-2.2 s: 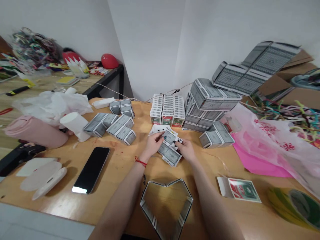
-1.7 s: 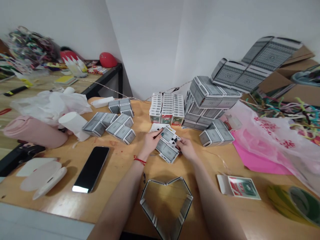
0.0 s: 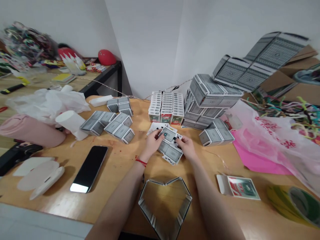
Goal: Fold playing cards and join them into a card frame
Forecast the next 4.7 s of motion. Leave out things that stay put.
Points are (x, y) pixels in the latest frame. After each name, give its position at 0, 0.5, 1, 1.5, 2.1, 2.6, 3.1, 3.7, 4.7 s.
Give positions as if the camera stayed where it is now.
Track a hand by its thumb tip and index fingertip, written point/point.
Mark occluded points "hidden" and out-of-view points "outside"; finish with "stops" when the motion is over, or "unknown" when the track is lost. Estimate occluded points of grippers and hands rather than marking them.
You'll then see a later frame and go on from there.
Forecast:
joined folded playing cards piece: (170, 146) (168, 147) (168, 147) (168, 147) (169, 143) (172, 144) (170, 136) (167, 133) (166, 135)
left hand: (163, 135)/(164, 131) (162, 136)/(163, 129) (162, 137)/(165, 130) (163, 138)/(165, 130) (164, 137)/(165, 127) (160, 142)/(166, 141) (157, 139)/(155, 129) (164, 136)/(162, 131) (168, 141)/(170, 134)
right hand: (175, 139)/(175, 142) (174, 141)/(177, 145) (175, 141)/(176, 145) (175, 141)/(177, 145) (177, 138)/(179, 144) (190, 138)/(178, 139) (178, 140)/(180, 132) (173, 141)/(173, 140) (173, 141)/(174, 142)

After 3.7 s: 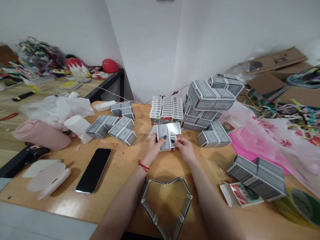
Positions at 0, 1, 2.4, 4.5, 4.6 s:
joined folded playing cards piece: (167, 135) (166, 137) (159, 136) stops
folded playing card: (173, 141) (173, 144) (181, 139) (176, 143) (176, 143)
left hand: (165, 138)/(163, 133) (168, 143)/(170, 136) (159, 142)/(161, 138) (162, 140)/(163, 137) (163, 140)/(162, 135)
right hand: (174, 142)/(173, 142) (173, 143)/(174, 143) (185, 138)/(185, 139) (172, 145)/(172, 150) (172, 145)/(172, 151)

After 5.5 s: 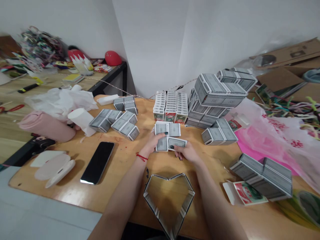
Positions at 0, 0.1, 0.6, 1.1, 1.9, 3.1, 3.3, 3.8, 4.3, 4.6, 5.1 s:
right hand: (173, 148)/(176, 152) (173, 148)/(177, 153) (173, 148)/(176, 153) (177, 142)/(177, 151) (175, 143)/(177, 144) (172, 142)/(174, 144) (172, 142)/(174, 144) (172, 143)/(175, 146) (171, 143)/(174, 146) (170, 144)/(173, 148) (172, 142)/(174, 146)

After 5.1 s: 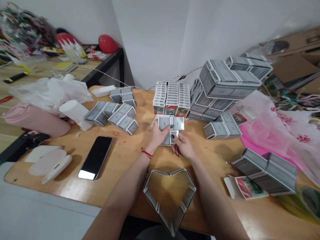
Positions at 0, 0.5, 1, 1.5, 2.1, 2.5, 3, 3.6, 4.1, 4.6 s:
joined folded playing cards piece: (170, 128) (170, 128) (170, 129) (170, 129) (170, 127) (178, 125) (177, 125) (176, 129) (150, 123) (172, 142)
left hand: (170, 127)/(164, 120) (170, 127)/(163, 121) (171, 127)/(164, 120) (171, 128)/(165, 120) (160, 120)/(167, 120) (169, 130)/(171, 125) (169, 131)/(170, 125) (167, 133)/(170, 123) (148, 118)/(150, 119) (172, 131)/(170, 126)
right hand: (173, 137)/(175, 141) (173, 137)/(173, 140) (172, 139)/(174, 141) (171, 139)/(173, 141) (171, 138)/(175, 141) (181, 134)/(184, 136) (182, 132)/(183, 136) (183, 132)/(185, 141) (178, 142)/(174, 142) unknown

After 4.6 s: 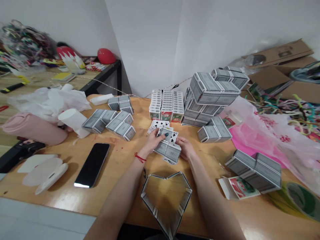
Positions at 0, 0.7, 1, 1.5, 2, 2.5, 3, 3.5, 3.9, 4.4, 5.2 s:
joined folded playing cards piece: (168, 146) (172, 148) (171, 149) (172, 150) (172, 150) (173, 149) (174, 150) (174, 150) (174, 149) (172, 144) (172, 149)
left hand: (167, 135)/(165, 131) (170, 136)/(169, 133) (167, 135)/(167, 133) (174, 145)/(170, 136) (173, 144)/(172, 135) (171, 144)/(170, 135) (173, 144)/(173, 136) (173, 145)/(173, 136) (172, 144)/(171, 134) (170, 140)/(168, 130) (171, 140)/(170, 134)

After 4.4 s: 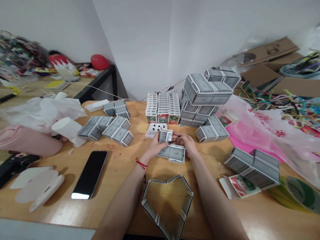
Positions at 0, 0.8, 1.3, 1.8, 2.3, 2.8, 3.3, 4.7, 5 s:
joined folded playing cards piece: (170, 147) (171, 152) (171, 152) (171, 140) (170, 141) (169, 144) (169, 146) (169, 136) (168, 138)
left hand: (168, 143)/(166, 132) (169, 143)/(168, 137) (167, 139)/(166, 135) (160, 136)/(163, 129) (162, 143)/(163, 132) (163, 140)/(165, 134) (163, 140)/(166, 137) (161, 136)/(159, 130) (158, 134)/(159, 130)
right hand: (178, 139)/(173, 133) (178, 137)/(173, 134) (172, 141)/(171, 139) (180, 135)/(181, 129) (179, 138)/(178, 129) (177, 136)/(178, 131) (177, 136)/(176, 136) (180, 136)/(182, 134) (178, 138)/(176, 131)

